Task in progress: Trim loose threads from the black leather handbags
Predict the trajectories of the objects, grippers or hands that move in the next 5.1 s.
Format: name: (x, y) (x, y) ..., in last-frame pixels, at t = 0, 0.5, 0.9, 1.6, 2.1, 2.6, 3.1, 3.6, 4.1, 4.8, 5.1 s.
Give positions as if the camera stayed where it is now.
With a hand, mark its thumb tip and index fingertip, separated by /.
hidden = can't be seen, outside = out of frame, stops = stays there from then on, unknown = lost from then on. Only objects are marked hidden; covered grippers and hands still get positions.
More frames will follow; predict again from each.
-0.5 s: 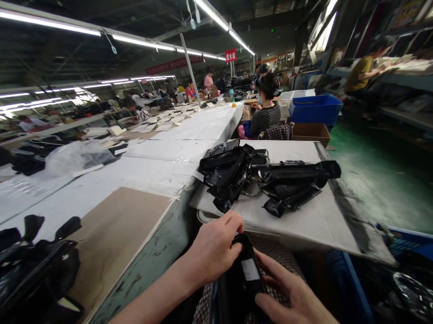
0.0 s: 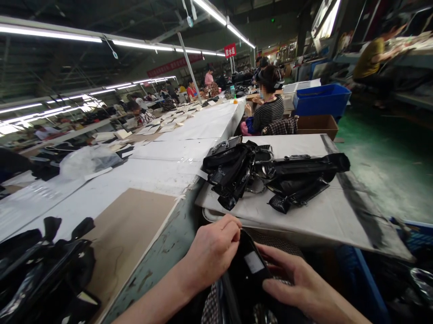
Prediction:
black leather handbag with white label: (248, 282) (242, 284) (246, 287) (262, 298) (270, 307) (262, 295) (261, 292) (255, 294) (244, 286) (244, 280) (244, 281)
left hand: (233, 239)/(235, 247) (231, 238)/(234, 249) (230, 242)/(236, 246) (254, 258)/(243, 258) (255, 253)/(256, 254) (254, 252)/(256, 258) (254, 244)/(258, 250) (249, 253)/(247, 259) (236, 250)/(240, 252) (240, 239)/(243, 246) (239, 242)/(241, 249)
right hand: (264, 283)/(249, 242) (259, 276)/(245, 243) (261, 277)/(246, 243) (266, 283)/(248, 246) (283, 244)/(271, 238) (283, 270)/(276, 260) (275, 260)/(271, 258) (273, 268)/(271, 275) (257, 253)/(244, 245) (256, 252)/(242, 246) (258, 252)/(246, 246)

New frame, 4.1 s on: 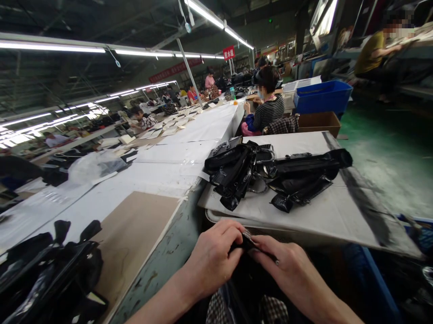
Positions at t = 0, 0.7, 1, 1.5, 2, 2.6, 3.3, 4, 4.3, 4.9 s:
black leather handbag with white label: (245, 283) (245, 277) (245, 278) (245, 281) (242, 289) (241, 282) (243, 282) (240, 291) (239, 288) (242, 286)
left hand: (237, 248)/(241, 250) (240, 237)/(243, 244) (240, 240)/(241, 246) (240, 238)/(238, 246) (238, 243)/(240, 238) (223, 259)/(225, 252) (228, 253)/(228, 254) (228, 265)/(226, 257) (226, 261)/(222, 259) (232, 259)/(222, 264)
right hand: (258, 250)/(245, 243) (256, 249)/(243, 245) (259, 250)/(247, 244) (258, 254)/(245, 241) (244, 256)/(242, 248) (243, 239)/(233, 234) (243, 245)/(237, 238) (236, 251)/(238, 259) (236, 248)/(239, 256) (235, 247)/(240, 250)

